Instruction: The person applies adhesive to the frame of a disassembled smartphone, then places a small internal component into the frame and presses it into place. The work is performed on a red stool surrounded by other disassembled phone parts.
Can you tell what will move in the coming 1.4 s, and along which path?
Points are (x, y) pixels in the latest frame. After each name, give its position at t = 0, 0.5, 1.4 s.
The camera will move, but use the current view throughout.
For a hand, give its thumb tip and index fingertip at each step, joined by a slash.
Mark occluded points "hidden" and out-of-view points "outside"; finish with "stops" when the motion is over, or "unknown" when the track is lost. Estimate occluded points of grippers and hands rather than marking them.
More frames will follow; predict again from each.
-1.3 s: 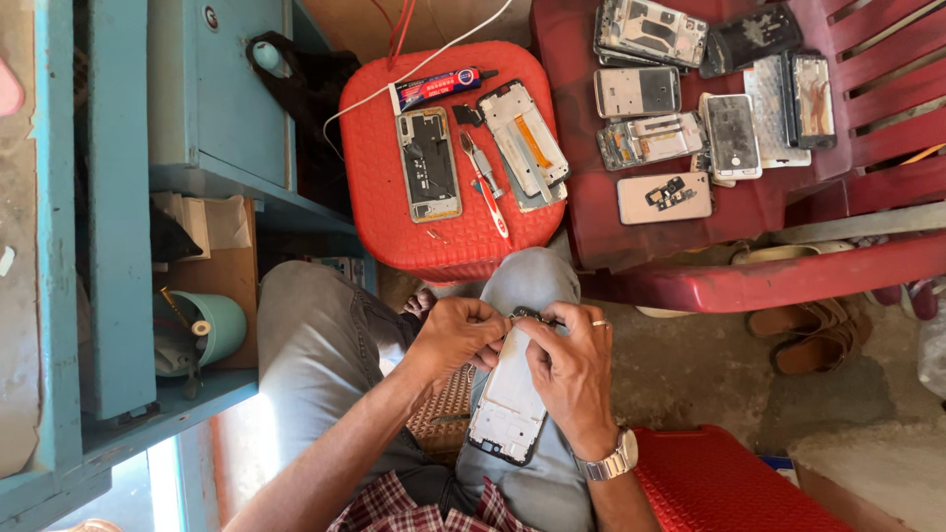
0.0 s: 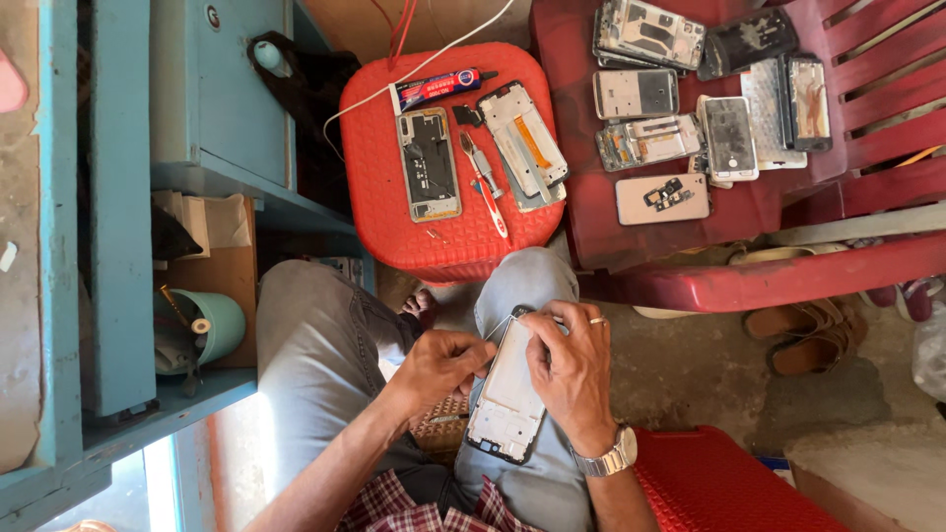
left hand: (491, 349)/(491, 365) (497, 349)/(496, 359) (484, 389)/(485, 382)

